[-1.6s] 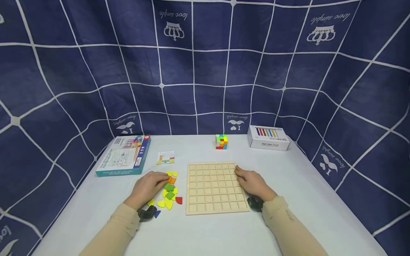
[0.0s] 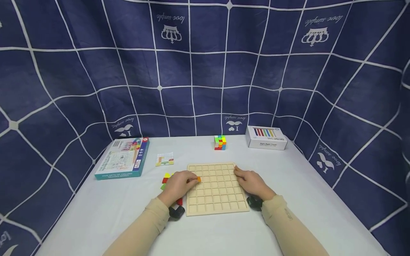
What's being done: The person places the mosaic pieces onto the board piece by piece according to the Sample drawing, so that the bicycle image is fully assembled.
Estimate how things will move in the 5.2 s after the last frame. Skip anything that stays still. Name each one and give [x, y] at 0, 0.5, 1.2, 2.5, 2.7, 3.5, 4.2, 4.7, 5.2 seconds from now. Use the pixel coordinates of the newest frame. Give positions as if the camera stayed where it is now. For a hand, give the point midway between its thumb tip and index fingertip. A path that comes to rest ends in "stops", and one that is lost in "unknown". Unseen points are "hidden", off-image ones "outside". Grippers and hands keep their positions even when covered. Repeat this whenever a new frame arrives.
yellow quarter-circle mosaic piece: [174, 175] [174, 175] [174, 175] [174, 175] [174, 175] [177, 176] [179, 176] [179, 177] [182, 179]
left hand: [196, 183] [197, 184] [195, 184] [160, 170] [166, 174] [175, 179] [175, 180] stops

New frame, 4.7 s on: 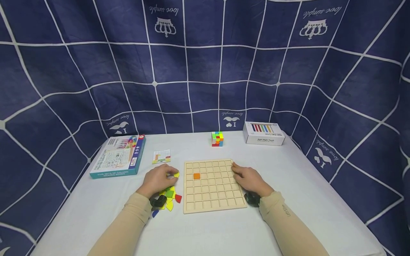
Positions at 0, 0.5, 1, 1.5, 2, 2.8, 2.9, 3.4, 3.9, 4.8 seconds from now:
yellow quarter-circle mosaic piece: [176, 175] [179, 177] [180, 177] [188, 174] [202, 176] stops
left hand: [174, 178] [175, 180] [176, 179] [183, 176] [198, 178] [202, 178] [202, 179] [201, 181] [201, 178] [165, 183]

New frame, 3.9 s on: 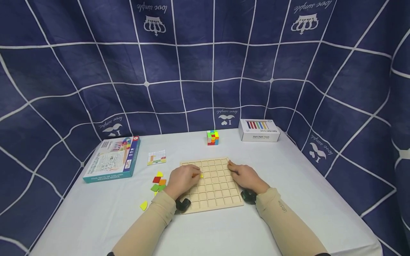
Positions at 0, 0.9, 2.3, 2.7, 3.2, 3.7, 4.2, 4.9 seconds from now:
orange square mosaic piece: [163, 182] [163, 182] [165, 181] [167, 179] [189, 184] [195, 186] [195, 184] [195, 182]
left hand: [196, 178] [160, 184] [161, 185] [163, 182] [185, 189] [192, 189] stops

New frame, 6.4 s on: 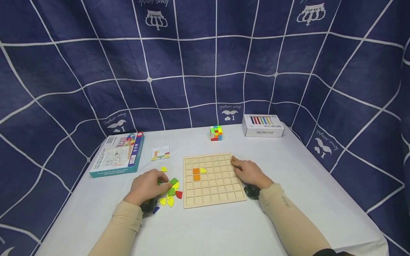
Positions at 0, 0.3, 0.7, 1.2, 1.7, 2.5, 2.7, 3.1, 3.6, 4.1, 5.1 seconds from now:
orange square mosaic piece: hidden [166, 184] [165, 183] [167, 178] [193, 188] [198, 186] stops
left hand: [166, 188] [165, 188] [163, 186] [164, 181] [191, 192] [194, 191] [193, 191] [193, 189] [169, 174] [171, 186] [173, 187]

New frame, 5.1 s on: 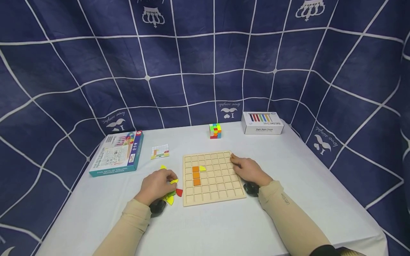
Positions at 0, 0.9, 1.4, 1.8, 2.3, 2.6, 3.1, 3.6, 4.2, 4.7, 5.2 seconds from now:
yellow quarter-circle mosaic piece: [174, 181] [182, 185] [191, 190] stops
green square mosaic piece: [171, 192] [171, 192] [171, 192] [171, 192] [171, 192] [171, 192] [171, 192] [172, 191] [176, 178] stops
left hand: [172, 186] [180, 190] [189, 195] [187, 195] [187, 195] [185, 194] [172, 182] [167, 198] [160, 187] [163, 188] [164, 188]

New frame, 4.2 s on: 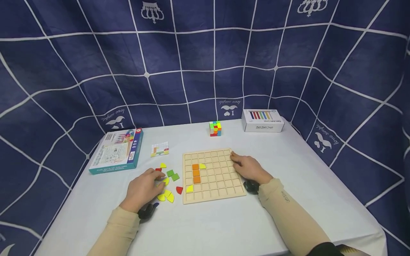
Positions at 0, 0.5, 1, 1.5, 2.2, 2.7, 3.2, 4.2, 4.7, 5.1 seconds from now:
yellow quarter-circle mosaic piece: [167, 181] [168, 181] [167, 183] [179, 184] [192, 189] [197, 190] stops
left hand: [160, 185] [163, 186] [164, 187] [177, 189] [190, 193] [194, 195] [194, 194] [196, 192] [196, 195] [173, 183]

